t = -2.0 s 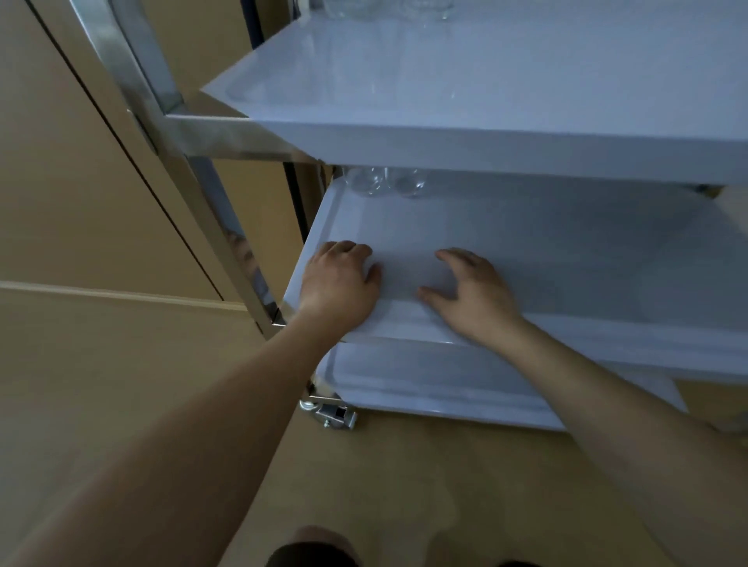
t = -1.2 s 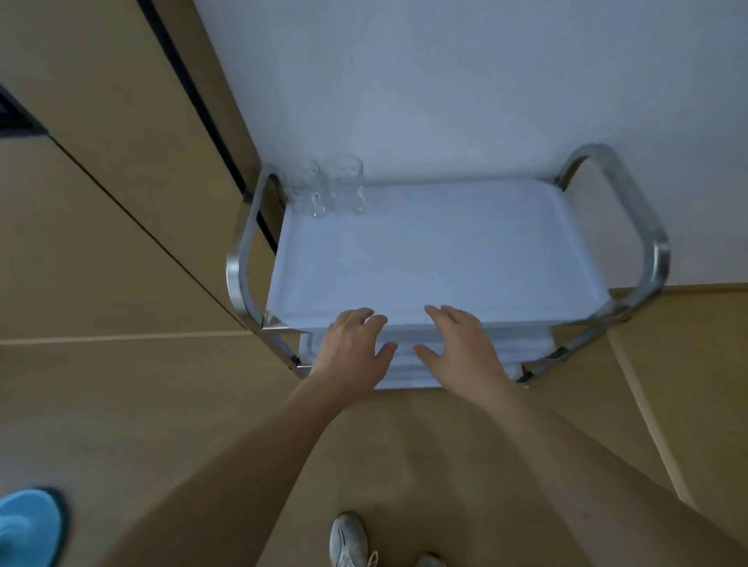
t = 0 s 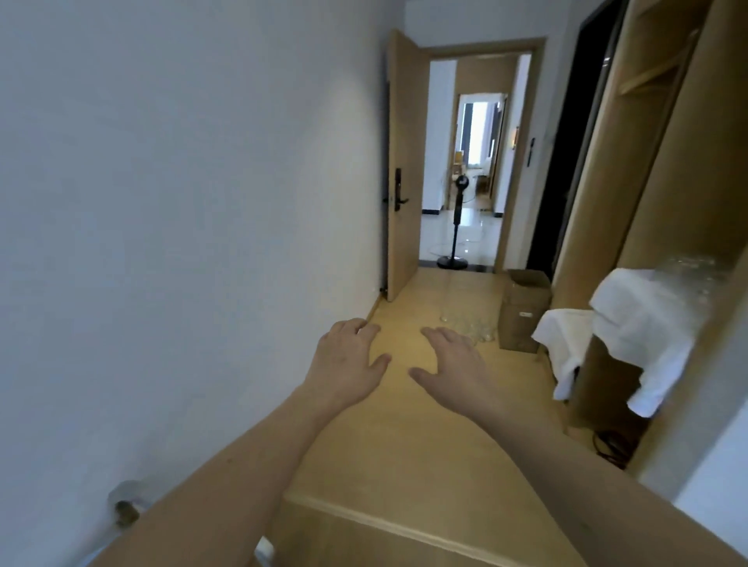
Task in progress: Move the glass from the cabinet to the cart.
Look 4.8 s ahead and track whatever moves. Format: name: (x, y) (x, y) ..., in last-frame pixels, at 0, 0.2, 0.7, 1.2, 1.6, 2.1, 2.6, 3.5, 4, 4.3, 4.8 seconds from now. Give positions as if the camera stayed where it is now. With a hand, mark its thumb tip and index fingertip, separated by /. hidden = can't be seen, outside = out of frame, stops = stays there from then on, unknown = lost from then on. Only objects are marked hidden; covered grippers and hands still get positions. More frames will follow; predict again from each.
left hand: (388, 351)/(375, 322) (420, 338)/(412, 313) (500, 303)/(494, 283) (534, 274)/(530, 260) (545, 258)/(545, 247) (560, 242)/(564, 233) (598, 234)/(606, 226) (694, 238)/(709, 231) (739, 237)/outside outside outside
right hand: (409, 365)/(424, 324) (442, 355)/(459, 320) (513, 316)/(530, 294) (542, 286)/(556, 271) (554, 268)/(570, 257) (567, 253)/(587, 244) (605, 247)/(629, 239) (695, 251)/(728, 246) (734, 249)/outside outside outside

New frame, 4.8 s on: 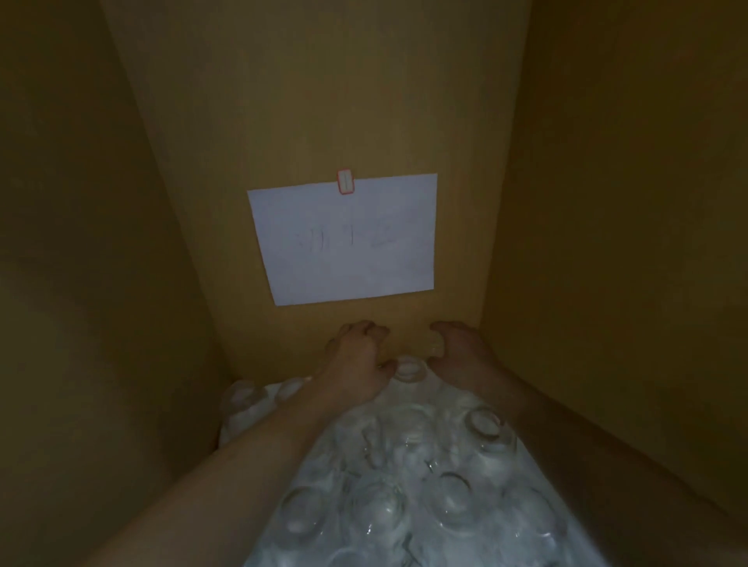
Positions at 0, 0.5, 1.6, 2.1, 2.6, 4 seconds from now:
tall clear drinking glass: (434, 352) (432, 348) (379, 313) (323, 322) (324, 320) (475, 325)
tall clear drinking glass: (243, 403) (243, 403) hidden hidden hidden (370, 291)
left hand: (396, 362)/(385, 329) (387, 355)/(375, 329) (295, 361)/(287, 334) (262, 418)/(264, 384) (252, 424)/(258, 384) (392, 292)/(391, 292)
right hand: (425, 360)/(432, 325) (425, 369)/(422, 333) (369, 317)/(391, 308) (332, 313)/(336, 321) (332, 315)/(328, 318) (462, 299)/(437, 311)

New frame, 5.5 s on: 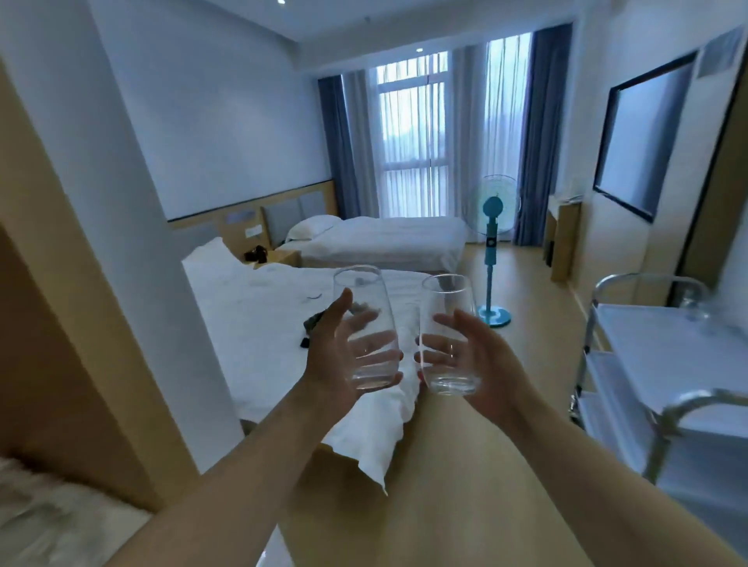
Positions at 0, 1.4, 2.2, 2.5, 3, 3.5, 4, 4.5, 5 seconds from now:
tall clear drinking glass: (449, 334) (564, 291) (622, 269) (641, 280) (640, 268) (626, 274) (637, 291) (637, 315) (596, 315)
tall clear drinking glass: (367, 327) (525, 285) (580, 265) (599, 271) (613, 262) (604, 267) (610, 279) (613, 302) (584, 295)
left hand: (361, 299)/(384, 320) (527, 264)/(539, 289) (590, 247)/(594, 273) (609, 254)/(610, 279) (620, 245)/(625, 270) (611, 251)/(615, 275) (621, 266)/(617, 290) (625, 290)/(616, 312) (595, 289)/(574, 301)
right hand: (448, 322)/(424, 322) (563, 278)/(553, 290) (620, 259)/(609, 272) (639, 268)/(631, 280) (641, 259)/(631, 270) (629, 259)/(627, 278) (642, 276)/(635, 295) (646, 299)/(637, 322) (602, 304)/(597, 322)

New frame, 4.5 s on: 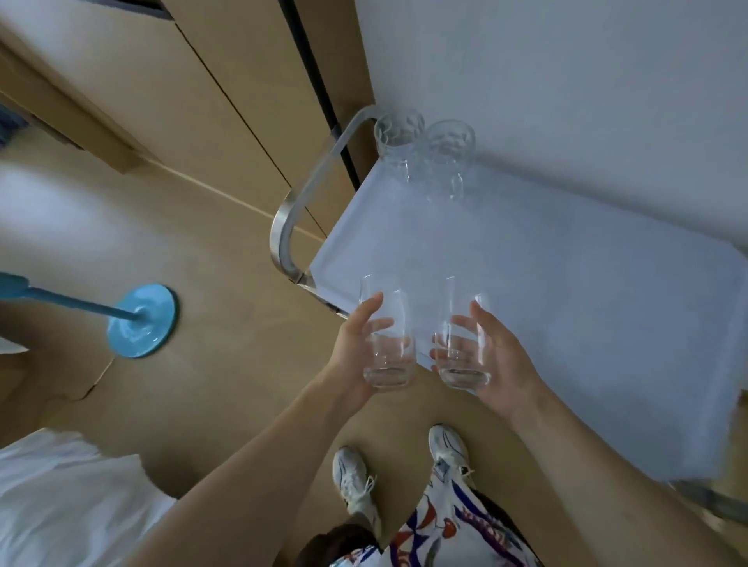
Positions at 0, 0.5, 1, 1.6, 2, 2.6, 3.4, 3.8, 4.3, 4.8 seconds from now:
tall clear drinking glass: (463, 333) (399, 394) (343, 425) (389, 382) (400, 341) (416, 315) (449, 267) (465, 244) (466, 239) (421, 283)
tall clear drinking glass: (387, 332) (318, 355) (287, 388) (345, 366) (369, 321) (381, 298) (383, 295) (384, 293) (384, 293) (389, 296)
left hand: (385, 298)/(396, 326) (321, 328)/(317, 379) (292, 366)/(293, 398) (345, 347)/(356, 368) (365, 314)/(383, 315) (383, 300)/(386, 280) (391, 305)/(378, 277) (398, 305)/(379, 275) (403, 305)/(382, 273) (404, 313)/(388, 278)
right hand: (461, 306)/(446, 320) (395, 375)/(397, 377) (336, 410)/(349, 404) (388, 372)/(392, 367) (399, 337)/(403, 324) (415, 316)/(422, 303) (437, 273)/(462, 255) (449, 247)/(482, 232) (449, 241)/(485, 226) (396, 299)/(416, 272)

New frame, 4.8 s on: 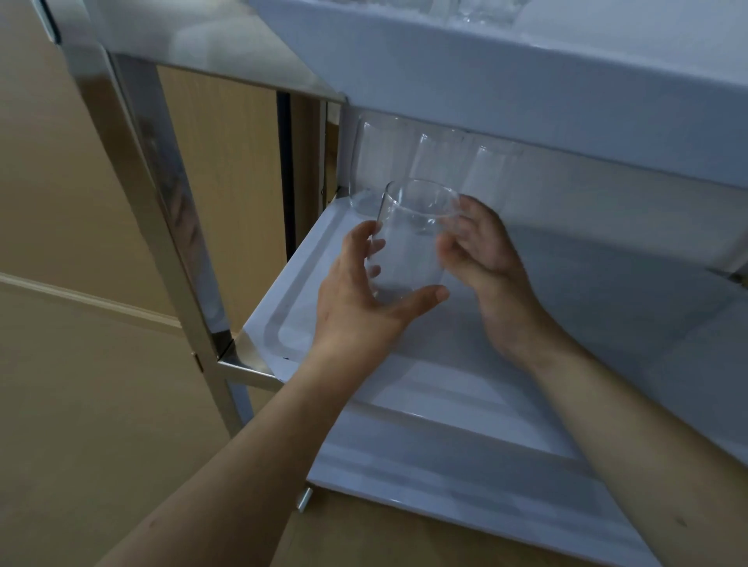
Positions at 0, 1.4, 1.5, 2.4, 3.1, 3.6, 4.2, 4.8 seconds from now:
tall clear drinking glass: (413, 237) (538, 205) (536, 204) (535, 216) hidden hidden hidden hidden
left hand: (449, 290)/(384, 220) (460, 331)/(436, 310) (460, 331)/(434, 310) (460, 327)/(432, 296) (545, 435)/(466, 349) unknown
right hand: (436, 238)/(450, 200) (518, 198)/(558, 183) (514, 197)/(554, 181) (489, 314)/(531, 267) (603, 490)/(613, 386) unknown

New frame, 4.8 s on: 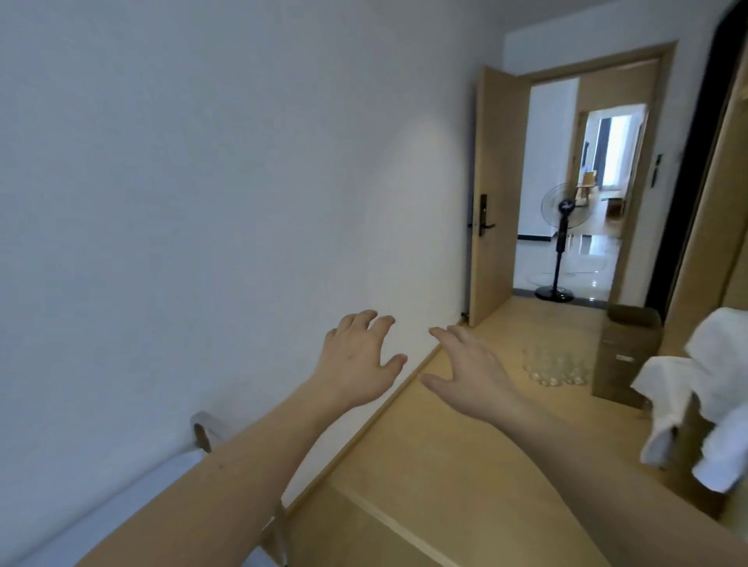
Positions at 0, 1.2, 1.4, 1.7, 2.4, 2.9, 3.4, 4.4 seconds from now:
left hand: (403, 352)/(389, 313) (502, 283)/(503, 264) (514, 283)/(518, 265) (533, 279)/(535, 263) (601, 262)/(606, 250) (651, 257)/(662, 248) (676, 259)/(699, 247) outside
right hand: (418, 370)/(432, 325) (510, 295)/(530, 276) (522, 296)/(542, 279) (539, 287)/(560, 272) (606, 276)/(628, 265) (656, 271)/(686, 259) (675, 276)/(714, 269) outside

